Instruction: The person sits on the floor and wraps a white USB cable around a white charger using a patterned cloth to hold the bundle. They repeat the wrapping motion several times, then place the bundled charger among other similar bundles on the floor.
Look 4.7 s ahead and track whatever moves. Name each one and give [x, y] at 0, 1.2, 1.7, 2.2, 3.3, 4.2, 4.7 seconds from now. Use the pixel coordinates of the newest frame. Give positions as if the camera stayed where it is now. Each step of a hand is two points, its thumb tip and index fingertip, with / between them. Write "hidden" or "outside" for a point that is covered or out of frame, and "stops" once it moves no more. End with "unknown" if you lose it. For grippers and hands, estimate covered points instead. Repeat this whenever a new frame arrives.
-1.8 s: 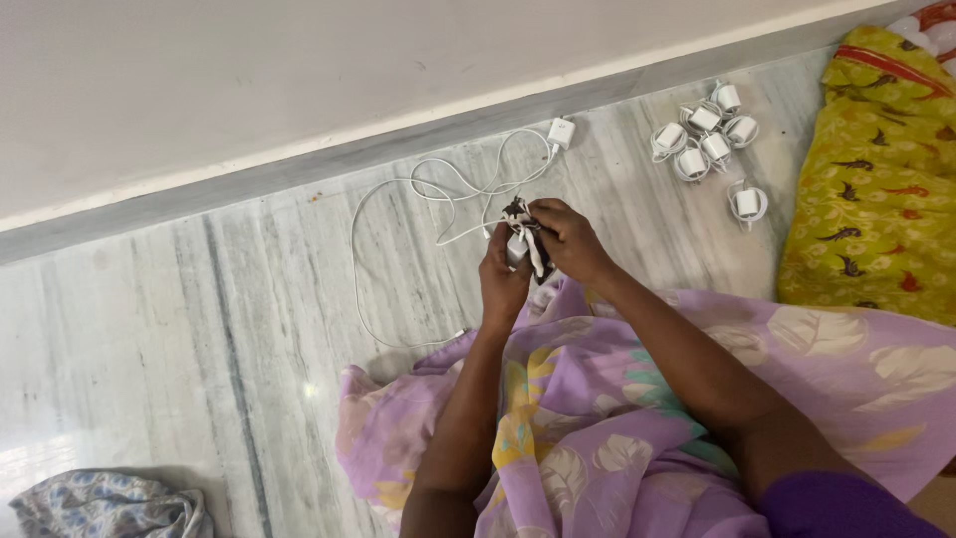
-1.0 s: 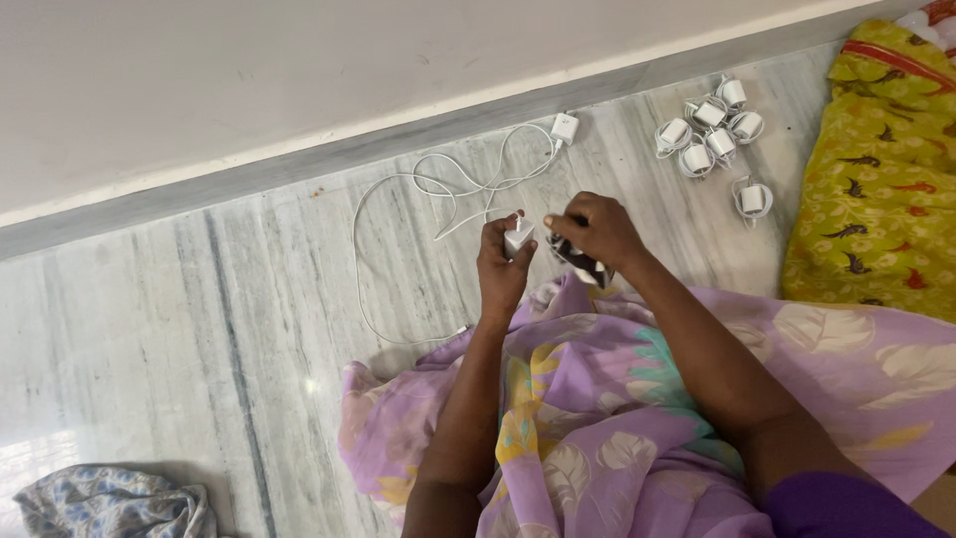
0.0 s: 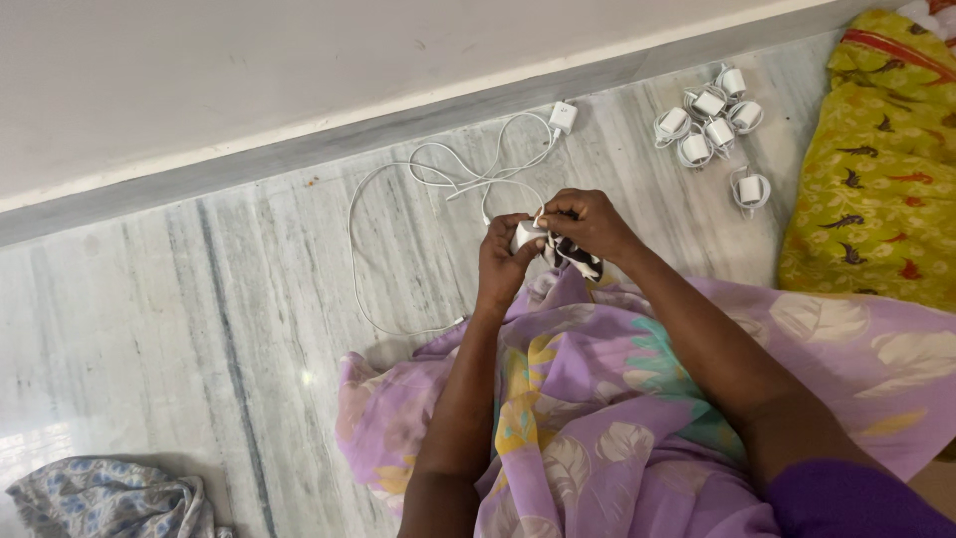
white charger with USB cable: [529, 236] [508, 221] [511, 218] [512, 224] [501, 222] [516, 228] [522, 228]
black and white patterned cloth: [575, 256] [554, 251] [536, 249] [535, 264] [527, 273] [551, 214] [556, 215]
left hand: [543, 241]/[529, 220] [483, 221]/[497, 195] [505, 227]/[501, 202] [499, 227]/[505, 204] [488, 222]/[495, 204] [493, 217]/[511, 199] [510, 217]/[516, 200]
right hand: [543, 222]/[543, 222] [536, 216]/[531, 203] [526, 220]/[527, 213] [532, 222]/[531, 217] [515, 236]/[512, 227] [569, 187]/[568, 170] [575, 183]/[572, 169]

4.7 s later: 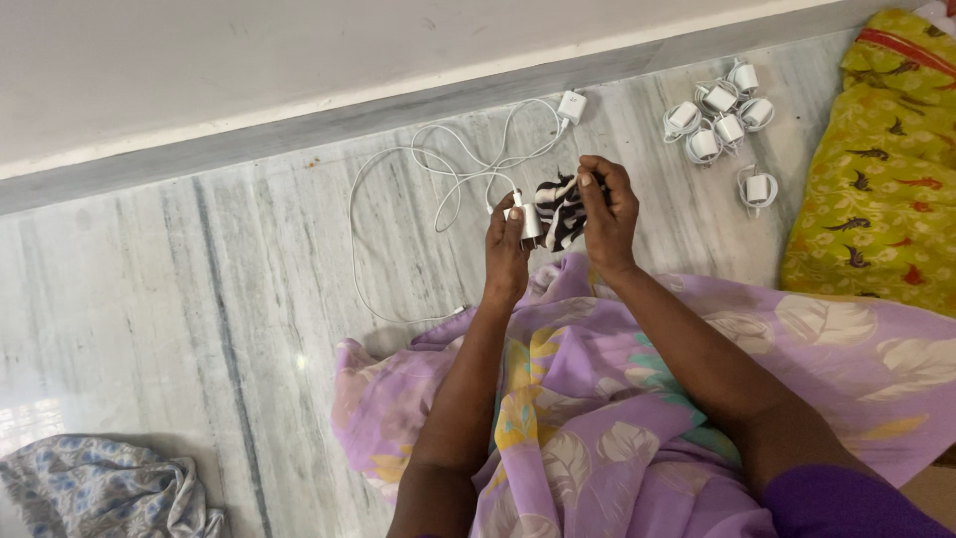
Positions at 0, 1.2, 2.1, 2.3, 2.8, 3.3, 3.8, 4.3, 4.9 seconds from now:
white charger with USB cable: [526, 221] [500, 239] [490, 239] [496, 235] [497, 231] [475, 218] [501, 222] stops
black and white patterned cloth: [562, 209] [510, 223] [521, 275] [535, 277] [529, 259] [538, 271] [524, 254] [525, 242] [524, 254]
left hand: [515, 209]/[520, 192] [481, 209]/[509, 205] [451, 219]/[482, 216] [471, 222]/[474, 215] [497, 208]/[493, 220] [468, 201]/[462, 208] [494, 213]/[484, 205] [489, 215]/[479, 206] [500, 213]/[492, 201]
right hand: [584, 177]/[581, 162] [514, 253]/[513, 220] [531, 294]/[522, 273] [535, 250]/[533, 225] [524, 241]/[524, 224] [529, 248]/[532, 238] [521, 230]/[516, 222] [519, 225]/[523, 214] [524, 228]/[526, 212]

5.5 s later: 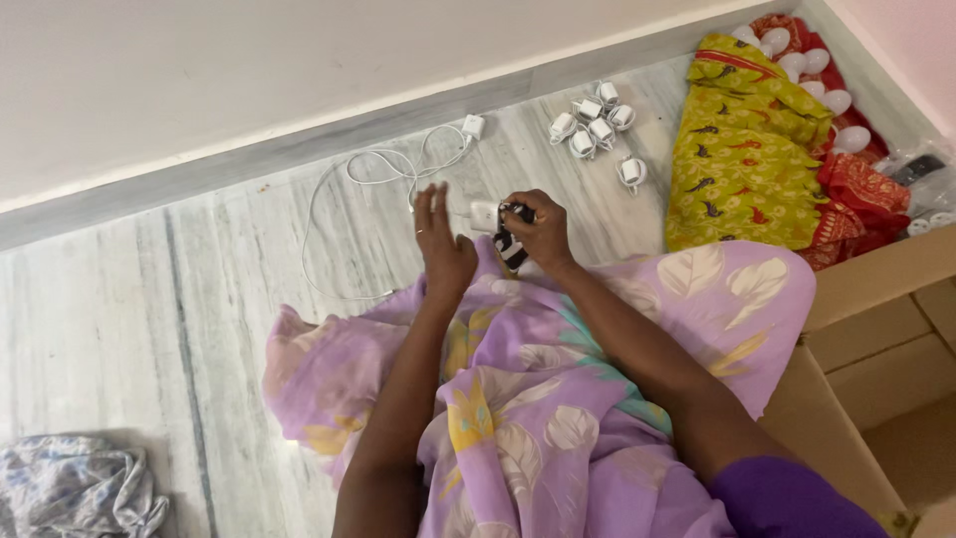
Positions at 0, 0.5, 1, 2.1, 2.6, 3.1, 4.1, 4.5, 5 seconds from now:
white charger with USB cable: [484, 217] [523, 255] [519, 243] [510, 195] [511, 214] [514, 180] [340, 186] [261, 226] [385, 161]
black and white patterned cloth: [511, 239] [548, 244] [535, 234] [543, 197] [514, 219] [533, 225] [554, 199] [604, 178] [602, 149]
left hand: [458, 239]/[443, 185] [528, 272]/[516, 233] [532, 255]/[517, 218] [499, 180]/[506, 174] [505, 200]/[524, 202] [494, 176]/[504, 162] [321, 196]/[322, 189] [242, 251]/[252, 219] [360, 166]/[371, 148]
right hand: [507, 215]/[507, 204] [559, 232]/[563, 223] [554, 231]/[545, 216] [559, 167]/[554, 159] [513, 196]/[513, 178] [536, 168]/[515, 174] [548, 186]/[538, 176] [605, 145]/[604, 125] [549, 153]/[552, 132]

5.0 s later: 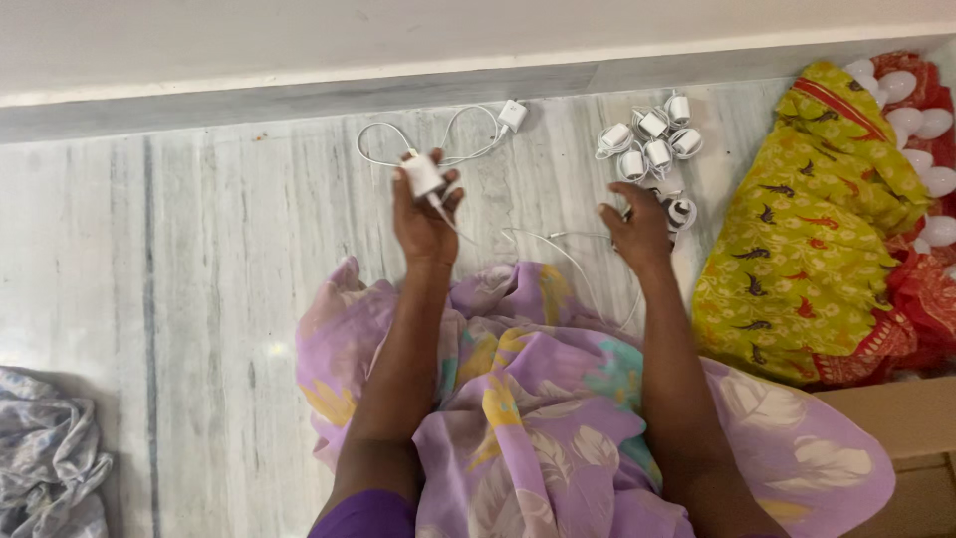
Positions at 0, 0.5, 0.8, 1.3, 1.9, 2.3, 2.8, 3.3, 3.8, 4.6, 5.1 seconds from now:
white charger with USB cable: [421, 175] [501, 200] [515, 204] [499, 199] [510, 212] [524, 217] [535, 239] [539, 251] [537, 247] [522, 220] [495, 204]
left hand: [392, 175]/[410, 154] [482, 194]/[494, 178] [514, 204]/[508, 181] [487, 197]/[490, 182] [506, 202]/[508, 198] [511, 201]/[532, 218] [532, 219]/[551, 232] [540, 230]/[560, 241] [555, 251]/[550, 239] [504, 202]/[528, 201] [476, 198]/[492, 197]
right hand: [603, 209]/[615, 186] [527, 232]/[510, 237] [526, 230]/[515, 236] [522, 246]/[513, 248] [514, 267]/[516, 264] [541, 265]/[544, 259] [575, 239]/[578, 235] [581, 241]/[581, 232] [575, 235]/[569, 234] [553, 222]/[553, 220] [515, 255]/[522, 255]

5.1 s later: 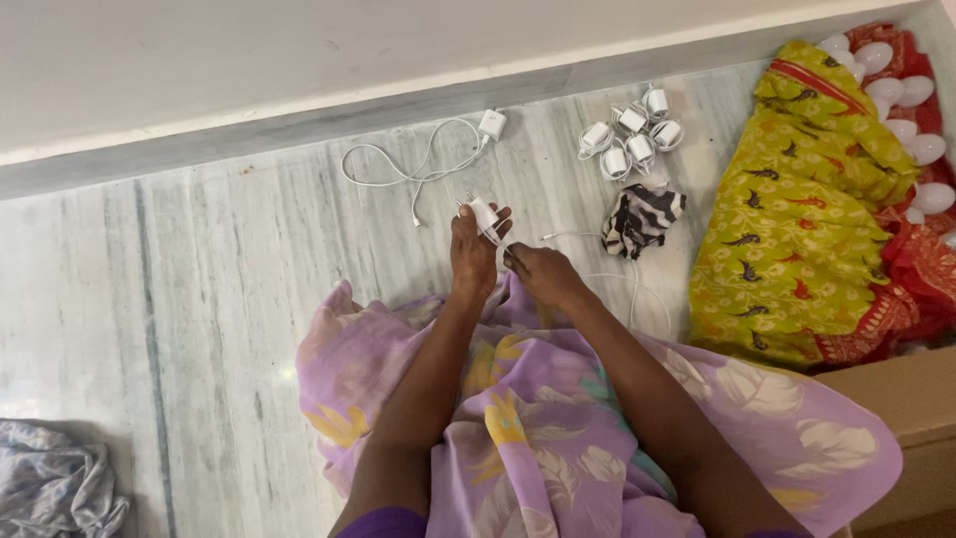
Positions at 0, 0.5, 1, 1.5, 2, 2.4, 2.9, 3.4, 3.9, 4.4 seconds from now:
white charger with USB cable: [481, 215] [469, 215] [518, 248] [519, 262] [517, 255] [504, 232] [480, 225] [475, 226] [468, 223] [468, 222]
left hand: [461, 211]/[478, 209] [480, 209]/[464, 196] [522, 220]/[532, 242] [527, 231]/[528, 239] [511, 216]/[531, 226] [510, 216]/[511, 209] [455, 207]/[475, 207] [474, 202]/[461, 209] stops
right hand: [506, 264]/[513, 262] [512, 273]/[514, 267] [548, 252]/[556, 248] [559, 246]/[564, 243] [554, 236]/[554, 238] [537, 234]/[541, 236] [500, 271]/[504, 262] [510, 266]/[512, 262] [521, 264]/[525, 260] [519, 276]/[528, 271]

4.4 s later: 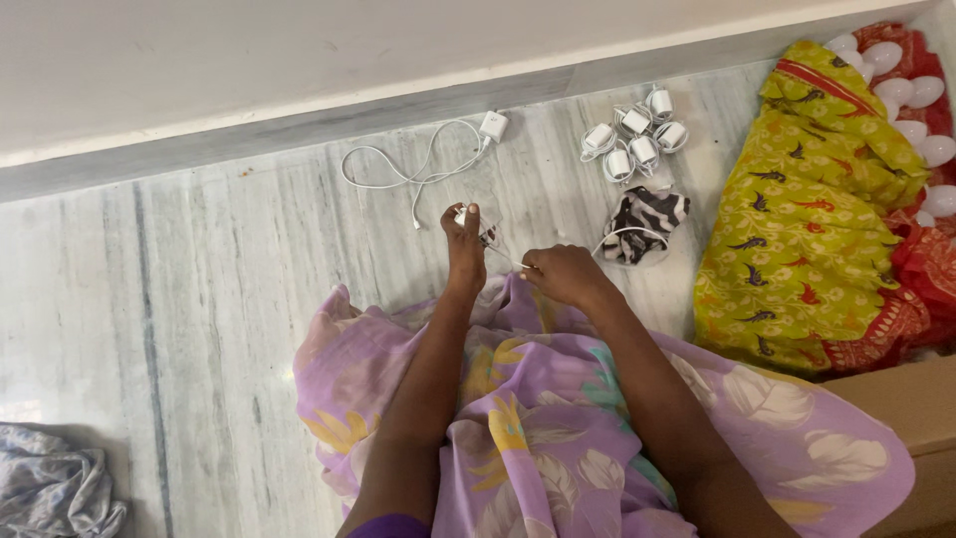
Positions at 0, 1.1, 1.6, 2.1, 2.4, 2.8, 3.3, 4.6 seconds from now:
white charger with USB cable: [471, 221] [486, 222] [522, 251] [525, 262] [518, 248] [509, 235] [473, 223] [501, 231]
left hand: [473, 205]/[463, 205] [499, 210]/[490, 202] [526, 224]/[532, 238] [528, 228]/[536, 239] [529, 241]/[534, 228] [506, 217]/[512, 208] [448, 202]/[461, 203] [490, 204]/[507, 214]
right hand: [523, 276]/[532, 271] [531, 264]/[538, 262] [550, 244]/[555, 240] [553, 242]/[552, 245] [543, 234]/[543, 243] [532, 232]/[536, 233] [499, 263]/[503, 268] [533, 258]/[536, 257]

